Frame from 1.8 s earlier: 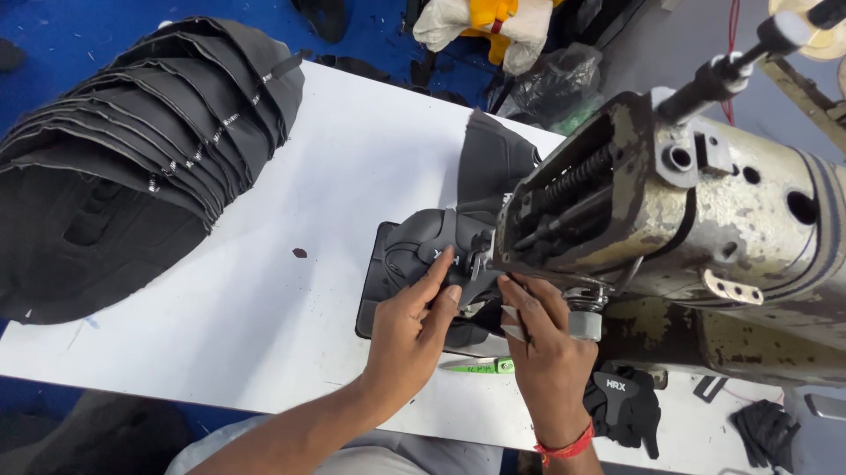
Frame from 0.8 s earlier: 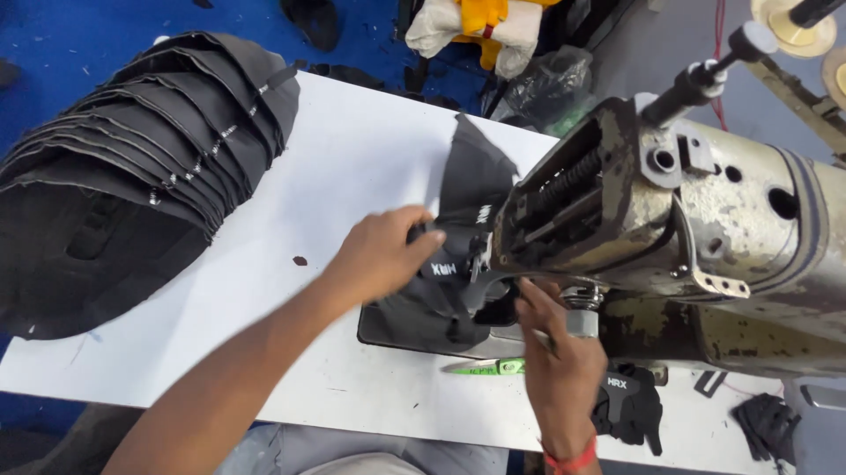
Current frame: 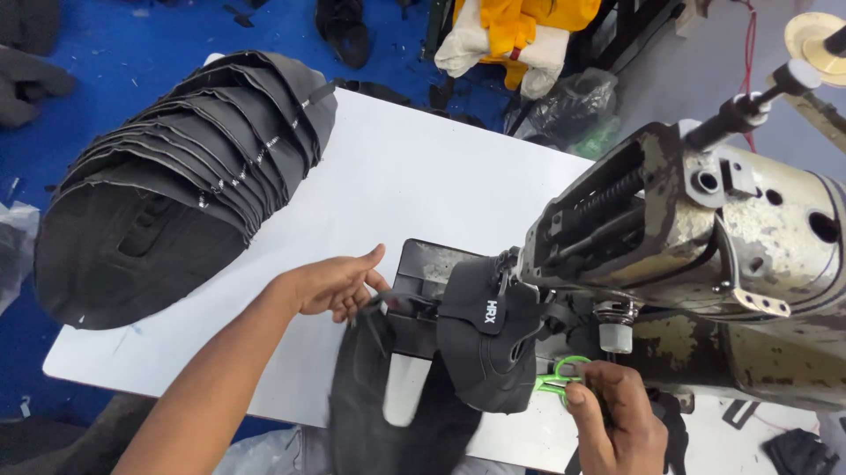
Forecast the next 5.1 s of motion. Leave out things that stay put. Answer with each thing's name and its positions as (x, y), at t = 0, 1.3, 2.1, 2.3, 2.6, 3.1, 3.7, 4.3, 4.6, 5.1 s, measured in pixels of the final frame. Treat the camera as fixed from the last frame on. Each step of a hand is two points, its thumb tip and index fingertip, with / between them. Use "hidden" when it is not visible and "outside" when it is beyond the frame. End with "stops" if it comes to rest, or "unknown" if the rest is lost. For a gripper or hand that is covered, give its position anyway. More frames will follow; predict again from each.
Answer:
black HRX shoe upper: (390, 416) (420, 262) (459, 219) (437, 126) (409, 77) hidden hidden hidden hidden hidden
black HRX shoe upper: (489, 332) (452, 343) (461, 355) (471, 322) (487, 339) (477, 334) (473, 333) (481, 334) stops
small green thread snips: (566, 380) hidden hidden (493, 347) (600, 360) (575, 341) (544, 318) (548, 318) (546, 316) (575, 325)
left hand: (383, 249)/(386, 297) (399, 302)/(404, 271) (382, 309)/(397, 262) (378, 227)/(331, 159) (467, 348)/(486, 283) (477, 323)/(474, 294) (474, 303)/(469, 291) (484, 320)/(475, 295) (478, 315)/(477, 293) (472, 319)/(469, 293)
right hand: (576, 381)/(590, 371) (434, 310)/(471, 314) (441, 299)/(475, 297) (472, 344)/(502, 320) (573, 351)/(559, 333) (560, 325)/(558, 306) (500, 323)/(513, 329) (512, 325)/(523, 321) (509, 322)/(521, 319) (542, 311)/(533, 306)

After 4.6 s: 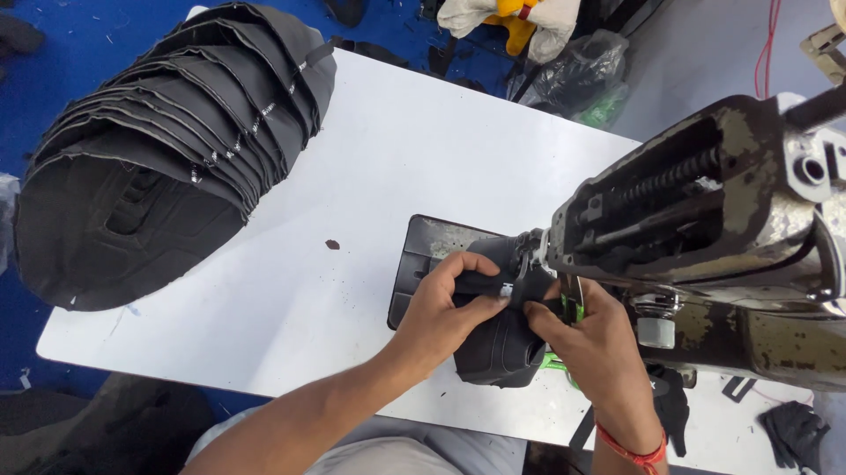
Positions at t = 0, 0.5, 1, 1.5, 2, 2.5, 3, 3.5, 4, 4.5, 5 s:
black HRX shoe upper: (502, 321) (506, 318) (503, 318) (494, 306) (500, 301) (500, 297) (500, 299) (499, 297) (496, 295) (501, 282) (505, 278)
small green thread snips: (571, 301) (605, 312) (590, 308) (581, 304) (586, 314) (600, 312) (599, 310) (611, 311) (594, 311) (591, 296) (591, 297)
left hand: (503, 300)/(500, 277) (495, 304)/(492, 276) (497, 305)/(496, 281) (475, 266)/(473, 237) (511, 289)/(500, 273) (512, 286)/(500, 270) (516, 291)/(499, 273) (512, 288)/(501, 269) (509, 289)/(499, 266) (515, 275)/(505, 257) (524, 278)/(503, 249)
right hand: (531, 306)/(543, 303) (571, 296)/(559, 291) (549, 297)/(543, 291) (530, 299)/(539, 296) (548, 300)/(550, 279) (543, 306)/(555, 291) (550, 303)/(551, 286) (576, 294)/(567, 280) (542, 302)/(549, 275) (548, 284)/(545, 284) (548, 289)/(543, 286)

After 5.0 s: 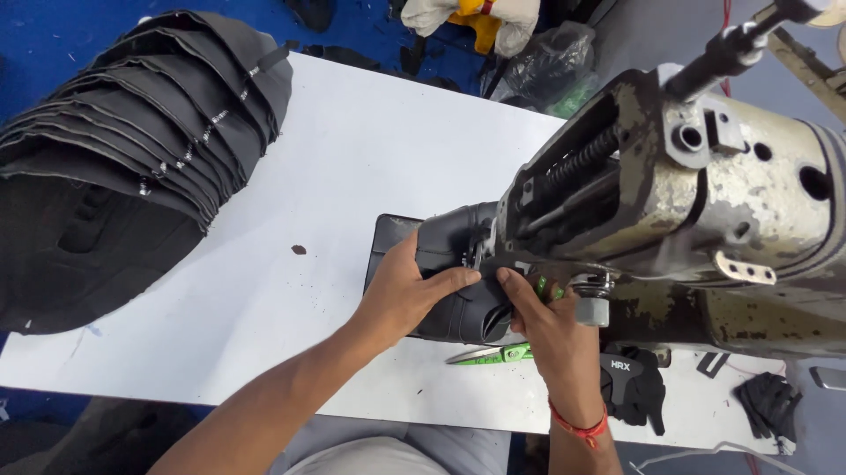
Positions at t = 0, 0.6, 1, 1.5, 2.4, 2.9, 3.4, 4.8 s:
black HRX shoe upper: (463, 274) (461, 271) (456, 269) (458, 266) (466, 257) (466, 253) (464, 252) (468, 235)
small green thread snips: (550, 288) (550, 291) (522, 313) (526, 318) (536, 295) (525, 334) (510, 345) (496, 337)
left hand: (479, 273)/(461, 245) (467, 283)/(474, 252) (469, 280)/(469, 243) (463, 276)/(462, 232) (471, 266)/(469, 224) (469, 258)/(463, 218) (470, 255)/(462, 215) (478, 240)/(465, 204)
right hand: (507, 282)/(504, 280) (513, 278)/(514, 265) (492, 303)/(485, 280) (494, 300)/(501, 264) (505, 284)/(507, 257) (487, 314)/(507, 283) (484, 314)/(496, 281) (473, 312)/(497, 273)

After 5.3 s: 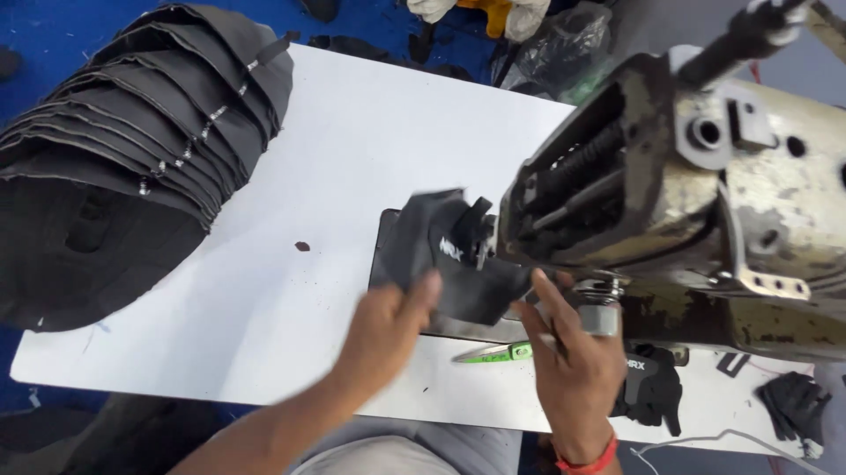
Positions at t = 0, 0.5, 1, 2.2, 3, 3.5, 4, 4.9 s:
black HRX shoe upper: (447, 257) (447, 275) (439, 277) (462, 269) (463, 251) (462, 243) (467, 220) (430, 247)
small green thread snips: (490, 348) (484, 356) (485, 351) (512, 314) (509, 317) (513, 316) (529, 352) (460, 402)
left hand: (432, 286)/(417, 332) (467, 235)/(474, 193) (455, 276)/(482, 238) (458, 291)/(459, 236) (467, 241)/(493, 209) (476, 233)/(502, 199) (472, 216)/(487, 184) (373, 331)/(351, 277)
right hand: (518, 311)/(539, 274) (487, 330)/(490, 292) (497, 332)/(488, 290) (509, 286)/(500, 257) (526, 294)/(514, 264) (528, 301)/(518, 267) (515, 329)/(520, 304) (432, 392)/(436, 386)

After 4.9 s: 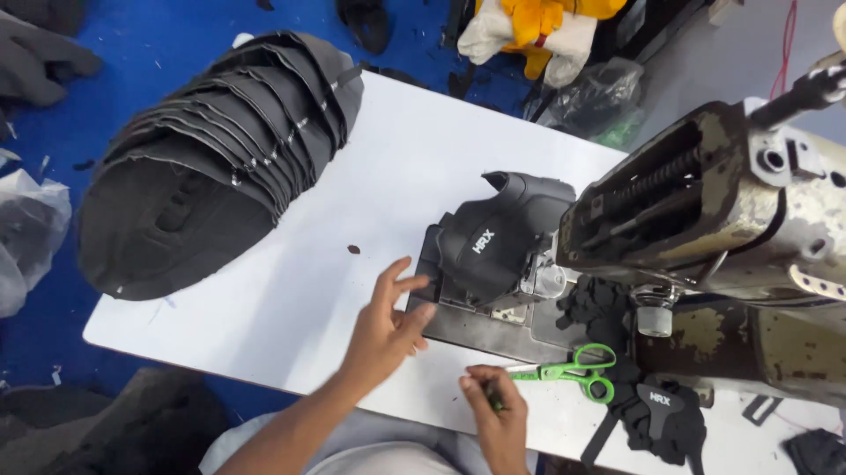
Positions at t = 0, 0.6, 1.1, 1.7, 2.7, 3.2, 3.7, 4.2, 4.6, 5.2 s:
plain black shoe upper: (169, 227) (169, 227) (169, 227) (169, 227) (169, 227) (184, 233) (302, 315) (351, 300) (446, 399) (541, 419)
black HRX logo patch: (658, 404) (658, 404) (658, 404) (658, 404) (660, 399) (624, 392) (581, 410) (560, 413) (546, 474) (604, 437)
small green thread snips: (492, 393) (497, 408) (496, 410) (492, 410) (679, 432) (662, 451) (636, 429) (619, 432) outside (687, 442)
left hand: (427, 310)/(407, 263) (485, 473)/(510, 467) (483, 464)/(506, 465) (486, 447)/(518, 396) (317, 217)/(310, 202) (145, 258)/(95, 248) (239, 279)/(174, 216) (385, 379)/(371, 337) (398, 417)/(419, 397) (544, 455)/(536, 377)
right hand: (466, 382)/(470, 377) (497, 398)/(456, 391) (458, 412)/(453, 388) (451, 423)/(446, 397) (656, 418)/(672, 434) (627, 414)/(631, 420) (602, 412)/(607, 395) (579, 421)/(598, 398) (580, 468)/(571, 462) (634, 422)/(627, 415)

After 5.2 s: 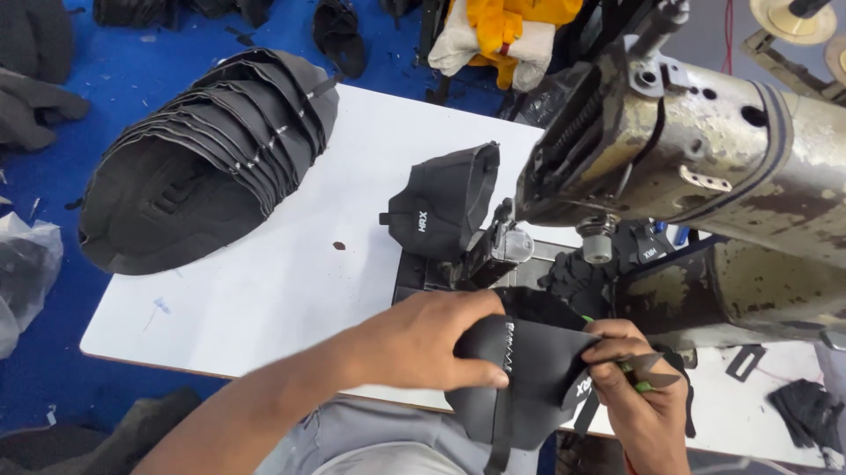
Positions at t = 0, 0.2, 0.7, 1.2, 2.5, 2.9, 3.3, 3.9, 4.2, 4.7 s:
plain black shoe upper: (518, 376) (510, 371) (504, 364) (502, 363) (503, 367) (500, 365) (500, 366) (500, 365) (499, 361) (492, 363)
black HRX logo patch: (579, 388) (575, 382) (517, 382) (525, 377) (508, 366) (508, 365) (510, 367) (510, 367) (506, 361) (495, 360)
small green thread snips: (645, 373) (630, 371) (569, 403) (570, 388) (571, 337) (569, 340) (568, 338) (575, 344) (570, 341) (567, 346)
left hand: (504, 383)/(498, 323) (497, 373)/(494, 338) (505, 365)/(503, 337) (510, 369)/(508, 354) (508, 343)/(493, 334) (504, 342)/(494, 323) (505, 345)/(494, 324) (504, 344)/(493, 324) (503, 341)/(491, 326) (494, 340)/(488, 332)
right hand: (597, 363)/(592, 358) (585, 358)/(578, 356) (523, 396)/(553, 340) (522, 380)/(554, 324) (508, 363)/(547, 320) (507, 359)/(551, 330) (508, 361)/(554, 329) (512, 363)/(550, 331) (509, 361)/(549, 332) (505, 364)/(543, 328)

